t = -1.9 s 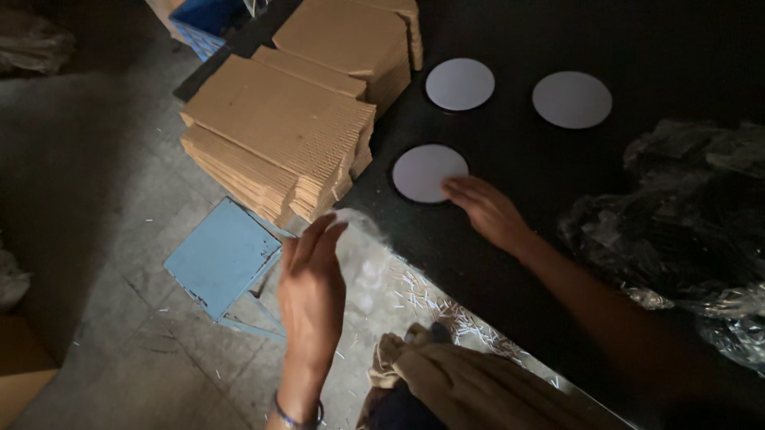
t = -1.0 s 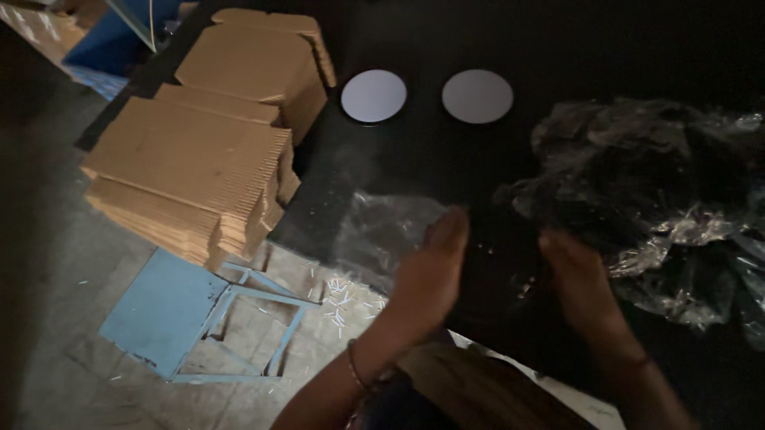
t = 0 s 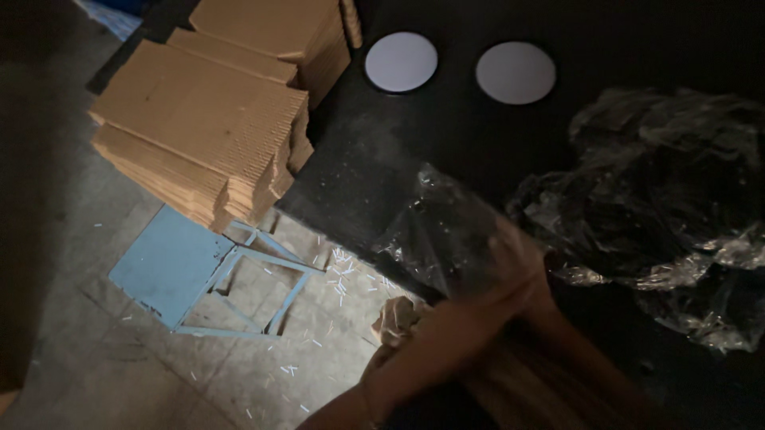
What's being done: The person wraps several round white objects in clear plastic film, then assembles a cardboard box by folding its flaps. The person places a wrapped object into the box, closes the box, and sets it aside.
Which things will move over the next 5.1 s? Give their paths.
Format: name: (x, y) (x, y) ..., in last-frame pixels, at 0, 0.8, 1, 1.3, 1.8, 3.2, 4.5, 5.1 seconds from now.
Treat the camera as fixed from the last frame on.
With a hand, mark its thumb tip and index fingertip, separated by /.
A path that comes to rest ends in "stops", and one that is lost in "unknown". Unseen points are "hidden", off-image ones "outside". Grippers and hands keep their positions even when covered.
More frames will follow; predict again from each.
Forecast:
round white disc with black rim and back: (460, 257) (434, 225) (446, 245) (473, 288) (490, 287) (497, 291) (494, 303) (499, 311)
clear plastic bag: (454, 236) (442, 219) (455, 225) (480, 259) (492, 263) (496, 281) (496, 283) (496, 290)
left hand: (501, 317)/(531, 281) (461, 250)/(460, 227) (428, 224)/(430, 213) (451, 227)/(462, 229) (458, 219)/(460, 215) (455, 241)/(461, 231) (470, 272)/(473, 258) (465, 271)/(472, 256)
right hand: (498, 244)/(494, 224) (493, 222)/(492, 215) (560, 206)/(548, 191) (521, 244)/(498, 227) (528, 242)/(487, 232) (501, 263)/(484, 255) (522, 272)/(501, 258) (497, 284)/(490, 277)

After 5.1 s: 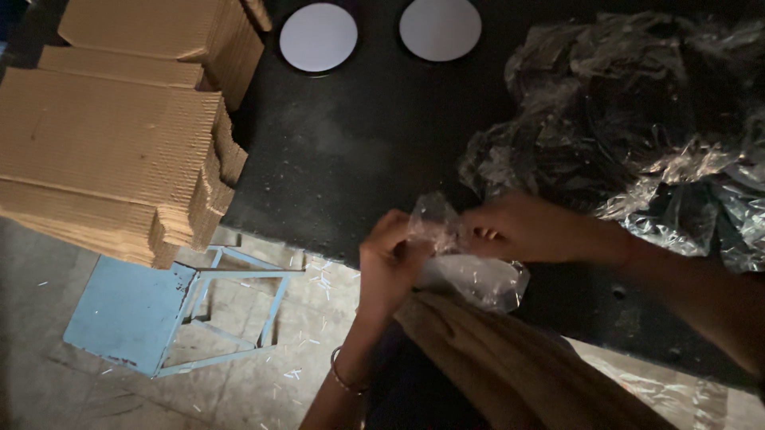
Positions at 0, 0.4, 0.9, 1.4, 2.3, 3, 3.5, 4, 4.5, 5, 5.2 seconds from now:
round white disc with black rim and back: (471, 277) (484, 273) (484, 276) (490, 273) (509, 247) (696, 69) stops
clear plastic bag: (464, 257) (487, 260) (488, 260) (495, 259) (518, 238) (704, 72) (713, 76) stops
clear plastic bag: hidden hidden hidden hidden hidden hidden hidden outside outside (467, 203) (403, 200)
left hand: (431, 244)/(434, 227) (480, 293)/(468, 243) (459, 240)/(461, 218) (452, 262)/(474, 243) (399, 222)/(369, 174) (383, 222)/(368, 194) (415, 208)/(407, 184) (445, 205)/(436, 182) (532, 244)/(500, 195) (417, 219)/(421, 225) (358, 216)/(360, 219)
right hand: (466, 249)/(457, 243) (471, 236)/(460, 233) (473, 236)/(463, 235) (474, 235)/(468, 241) (543, 238)/(539, 205) (712, 125)/(694, 129) outside outside outside (595, 213)/(576, 176) (486, 228)/(473, 217)

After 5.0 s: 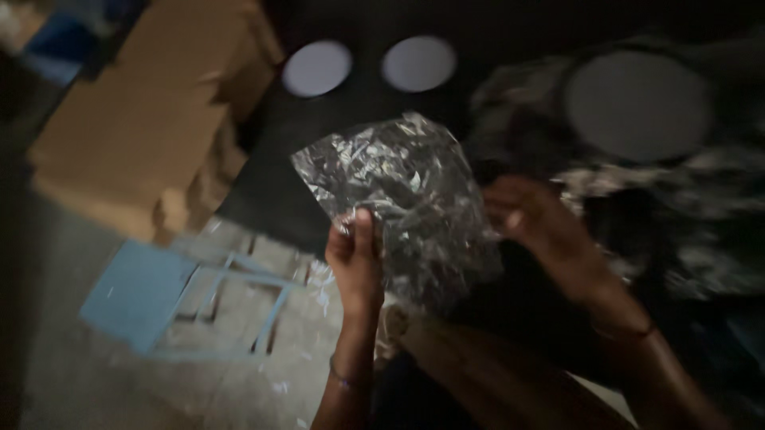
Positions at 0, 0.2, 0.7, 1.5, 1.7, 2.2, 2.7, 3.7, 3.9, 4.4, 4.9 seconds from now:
round white disc with black rim and back: (317, 68) (317, 68) (317, 68) (317, 68) (317, 68) (317, 68) (317, 68) (399, 184) (401, 217) (377, 219) (374, 207)
clear plastic bag: (404, 205) (362, 205) (328, 197) (345, 206) (350, 214) (329, 187) (332, 183) (287, 175) (291, 174) (305, 184) (346, 173)
left hand: (364, 218)/(368, 224) (322, 216)/(325, 220) (348, 240)/(349, 225) (346, 232)/(330, 216) (290, 203)/(270, 201) (261, 194)/(253, 181) (330, 180)/(311, 154) (325, 200)/(332, 171) (319, 206)/(333, 171) (362, 237)/(390, 206) (328, 240)/(326, 232)
right hand: (508, 219)/(498, 188) (433, 235)/(427, 227) (396, 201)/(399, 190) (309, 201)/(310, 143) (297, 230)/(282, 165) (360, 216)/(361, 189) (359, 104)/(353, 99) (460, 165)/(457, 156) (453, 211)/(449, 198) (414, 205)/(407, 194) (421, 196)/(422, 183)

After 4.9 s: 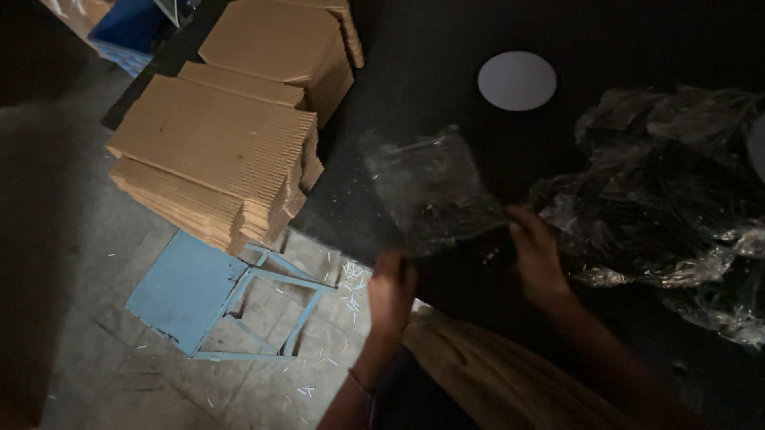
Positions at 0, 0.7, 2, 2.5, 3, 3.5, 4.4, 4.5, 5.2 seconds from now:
round white disc with black rim and back: (460, 233) (442, 217) (414, 189) (415, 186) (450, 273) (454, 277) (462, 285) (467, 284) (461, 289)
clear plastic bag: (433, 193) (425, 197) (425, 200) (426, 189) (452, 239) (456, 251) (464, 270) (469, 271) (464, 281)
left hand: (411, 264)/(410, 256) (420, 271)/(413, 256) (402, 274)/(390, 206) (426, 217)/(439, 208) (430, 209)/(440, 211) (438, 210)/(446, 209) (441, 230)/(452, 215) (454, 250)/(459, 227) (448, 247)/(463, 240)
right hand: (512, 224)/(510, 210) (488, 227)/(500, 219) (449, 235)/(434, 229) (504, 235)/(495, 229) (481, 228)/(473, 226) (471, 238)/(463, 237) (461, 245)/(458, 244) (465, 247)/(457, 243) (460, 244)/(462, 254)

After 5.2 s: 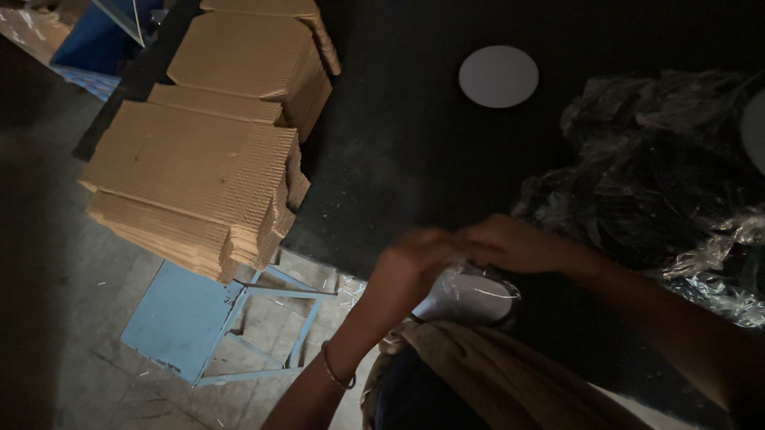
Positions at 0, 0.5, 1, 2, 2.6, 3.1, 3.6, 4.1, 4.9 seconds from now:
round white disc with black rim and back: (466, 297) (456, 304) (483, 256) outside (761, 133) stops
clear plastic bag: (469, 288) (454, 299) (478, 253) (746, 141) (758, 133) stops
clear plastic bag: hidden hidden outside outside outside outside outside (480, 283) (394, 209)
left hand: (450, 258)/(465, 250) (417, 286)/(426, 276) (389, 238)/(372, 225) unknown
right hand: (461, 251)/(463, 259) (458, 275)/(448, 267) (558, 299)/(564, 256) outside outside outside outside (541, 203)/(531, 197) (432, 166)/(437, 166)

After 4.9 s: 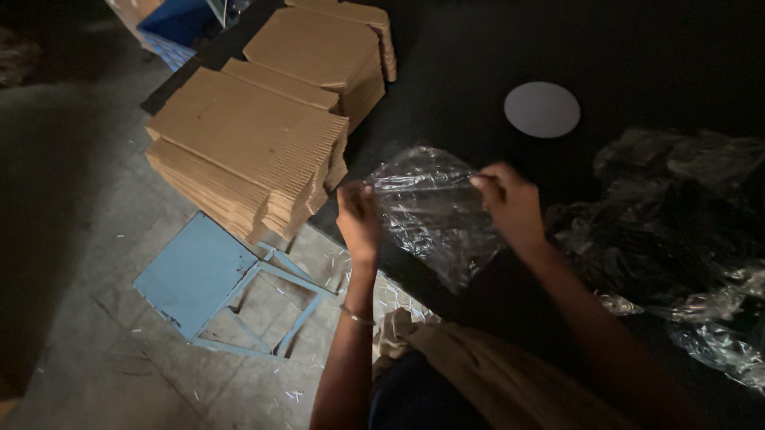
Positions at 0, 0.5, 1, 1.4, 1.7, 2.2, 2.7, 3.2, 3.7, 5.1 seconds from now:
round white disc with black rim and back: (541, 110) (541, 110) (541, 110) (541, 110) (541, 110) (541, 110) (541, 110) (541, 107) (540, 143) (497, 252)
clear plastic bag: (433, 213) (423, 200) (443, 210) (443, 214) (436, 227) (435, 213) (419, 194) (426, 186) (404, 188) (404, 204)
left hand: (364, 188)/(360, 186) (446, 252)/(435, 227) (471, 269)/(480, 245) (441, 282)/(443, 263) (371, 207)/(367, 205) (349, 207)/(340, 204) (359, 197)/(361, 190) (428, 188)/(401, 163) (465, 224)/(466, 209) (443, 250)/(462, 214)
right hand: (477, 180)/(481, 181) (470, 184)/(476, 176) (437, 237)/(435, 202) (397, 225)/(421, 167) (400, 232)/(413, 179) (444, 240)/(446, 194) (460, 252)/(461, 214) (525, 126)/(531, 113) (605, 114)/(600, 117) (529, 253)/(526, 247)

